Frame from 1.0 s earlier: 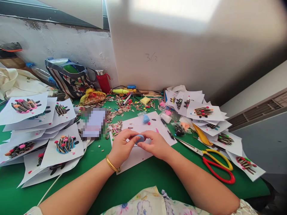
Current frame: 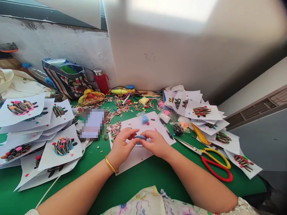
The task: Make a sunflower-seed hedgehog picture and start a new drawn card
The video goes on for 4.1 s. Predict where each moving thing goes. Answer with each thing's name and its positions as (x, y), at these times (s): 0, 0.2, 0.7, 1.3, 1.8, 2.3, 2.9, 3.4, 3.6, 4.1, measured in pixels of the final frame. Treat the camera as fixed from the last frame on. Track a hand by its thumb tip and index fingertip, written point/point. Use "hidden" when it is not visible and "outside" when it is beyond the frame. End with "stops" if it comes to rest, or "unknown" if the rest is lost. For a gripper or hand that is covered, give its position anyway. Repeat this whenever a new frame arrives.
flattened blue clay piece: (140, 139) (139, 138) (140, 138) (138, 138) (137, 143) (135, 138) (135, 137) stops
right hand: (140, 141)/(138, 142) (139, 141)/(138, 140) (141, 140)/(139, 139) (141, 139)/(138, 132) (142, 140)/(134, 135) (144, 137)/(136, 131) (142, 138)/(134, 131) (143, 137)/(135, 131) (142, 138)/(134, 132) (140, 139)/(133, 131)

